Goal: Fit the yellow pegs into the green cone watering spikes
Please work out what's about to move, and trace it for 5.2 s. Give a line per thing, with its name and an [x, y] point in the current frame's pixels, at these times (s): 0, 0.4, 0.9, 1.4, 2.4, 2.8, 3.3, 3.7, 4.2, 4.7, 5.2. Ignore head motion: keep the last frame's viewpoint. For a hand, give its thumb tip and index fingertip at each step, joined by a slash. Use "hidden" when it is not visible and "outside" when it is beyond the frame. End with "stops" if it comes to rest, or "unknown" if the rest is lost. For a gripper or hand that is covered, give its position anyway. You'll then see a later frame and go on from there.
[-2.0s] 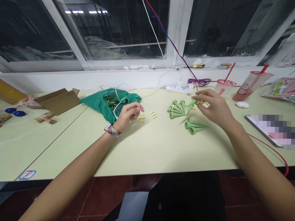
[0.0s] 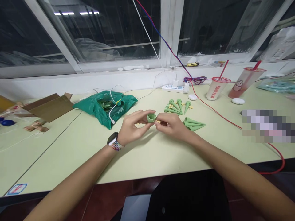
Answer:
green cone watering spike: [151, 117] [130, 111] [144, 118] [177, 136] [198, 131] stops
yellow cross-shaped valve peg: [157, 122] [164, 116] [162, 115] [184, 144] [208, 128] [208, 120] [161, 106] [149, 118] [151, 117] [150, 115] [149, 115]
left hand: [152, 124]/[155, 113] [140, 112]/[138, 108] [154, 109]/[151, 117] [176, 133]/[173, 132] [194, 136]/[190, 132] [195, 135]/[190, 129] [162, 111]/[161, 111] [149, 117]/[145, 124] [152, 114]/[145, 125] [151, 118]/[147, 125] [150, 114]/[146, 124]
right hand: [156, 124]/[162, 128] [164, 116]/[170, 122] [163, 118]/[163, 124] [184, 145]/[187, 151] [208, 129]/[205, 130] [205, 120]/[207, 125] [160, 101]/[166, 115] unknown

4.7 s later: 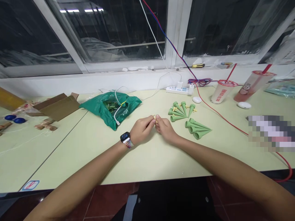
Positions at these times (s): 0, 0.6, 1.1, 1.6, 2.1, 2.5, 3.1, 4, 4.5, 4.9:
yellow cross-shaped valve peg: [155, 117] [154, 118] [153, 118] [153, 117] [152, 119] [154, 118] [154, 118] [152, 118] [152, 116] [147, 111]
left hand: [155, 120]/[151, 127] [155, 117]/[150, 127] [154, 116]/[148, 125] [155, 117]/[152, 126] [154, 119]/[146, 124] [154, 120]/[151, 126] [153, 121]/[150, 125] [151, 114]/[147, 124] [151, 114]/[146, 124] [146, 110]/[143, 116]
right hand: [155, 115]/[160, 125] [155, 118]/[158, 125] [155, 116]/[158, 125] [153, 114]/[157, 124] [153, 119]/[156, 123] [154, 112]/[159, 122] [152, 112]/[160, 123] [155, 116]/[158, 124] [154, 116]/[157, 123] [154, 117]/[152, 116]

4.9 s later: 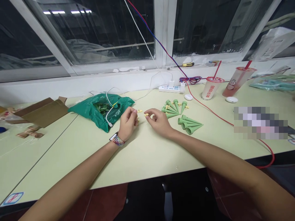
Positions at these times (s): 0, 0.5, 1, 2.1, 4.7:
yellow cross-shaped valve peg: [139, 111] [136, 111] [138, 111] [137, 128] [136, 132]
left hand: [138, 109]/[135, 116] [136, 109]/[133, 113] [137, 110]/[134, 113] [139, 125]/[134, 129] [168, 135]/[167, 134]
right hand: [147, 117]/[145, 116] [152, 120]/[148, 119] [153, 123]/[148, 123] [153, 120]/[151, 120] unknown

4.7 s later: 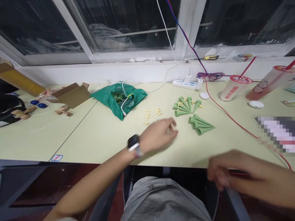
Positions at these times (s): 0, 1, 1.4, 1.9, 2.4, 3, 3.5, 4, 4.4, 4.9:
green cone watering spike: [181, 113] [176, 114] [183, 103] [180, 102] [181, 103] [191, 106] [209, 119] [205, 120] stops
yellow cross-shaped valve peg: hidden [179, 109] [189, 106] [186, 103] [187, 102] [211, 91] [211, 91] [202, 91] [172, 106] [161, 110]
left hand: [177, 132]/[176, 130] [171, 109]/[177, 112] [181, 103]/[183, 101] [185, 104]/[185, 96] [186, 104]/[188, 99] [192, 106]/[188, 100] [204, 117]/[206, 116] [201, 115]/[203, 116] [172, 108]/[170, 107] [162, 111]/[159, 117]

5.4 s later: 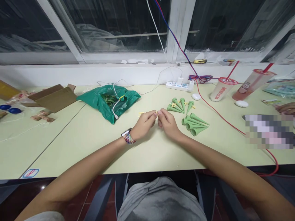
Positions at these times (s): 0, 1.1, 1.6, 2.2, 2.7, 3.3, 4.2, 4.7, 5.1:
yellow cross-shaped valve peg: [157, 113] [156, 115] [156, 115] [157, 113] [156, 114] [154, 113] [149, 111] [141, 107] [141, 110]
small yellow peg: hidden hidden hidden hidden hidden [156, 113] [155, 113] [155, 120] [156, 120]
left hand: [158, 113]/[153, 122] [159, 111]/[148, 119] [156, 117]/[153, 118] [159, 108]/[150, 121] [154, 115]/[156, 114] [154, 110]/[146, 123] [151, 107]/[146, 116] [141, 105]/[140, 106] [140, 108]/[139, 110]
right hand: [158, 111]/[161, 120] [158, 111]/[160, 120] [157, 107]/[163, 118] [158, 114]/[161, 121] [158, 110]/[160, 119] [157, 115]/[158, 119] [156, 115]/[155, 116] [157, 121]/[155, 121] [158, 121]/[155, 120]

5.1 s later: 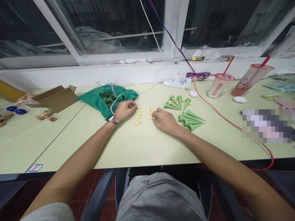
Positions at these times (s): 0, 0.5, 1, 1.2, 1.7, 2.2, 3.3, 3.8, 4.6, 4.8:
green cone watering spike: hidden hidden hidden hidden hidden [172, 98] [151, 109] [136, 97] [189, 105] [208, 107]
yellow cross-shaped valve peg: hidden hidden hidden hidden hidden hidden [154, 108] [164, 99] hidden hidden
bunch of yellow cross pegs: [139, 115] [139, 115] [141, 118] [141, 120] [142, 117] [138, 119] [138, 119] [138, 119] hidden hidden
bunch of small yellow pegs: [150, 111] [150, 111] [150, 112] [151, 113] [154, 114] [157, 115] [157, 115] [157, 115] hidden hidden
left hand: [137, 106]/[136, 108] [141, 109]/[143, 103] [144, 120]/[146, 115] [144, 121]/[147, 116] [144, 118]/[146, 118] [140, 101]/[141, 103] [155, 108]/[156, 102] [142, 98]/[142, 91] [189, 108]/[194, 102] [205, 108]/[211, 106]
right hand: [155, 118]/[152, 118] [155, 116]/[152, 115] [148, 116]/[147, 108] [146, 115]/[143, 111] [150, 116]/[145, 111] [167, 107]/[164, 106] [152, 106]/[158, 111] [161, 95]/[165, 103] [144, 129]/[144, 129] [145, 131]/[145, 131]

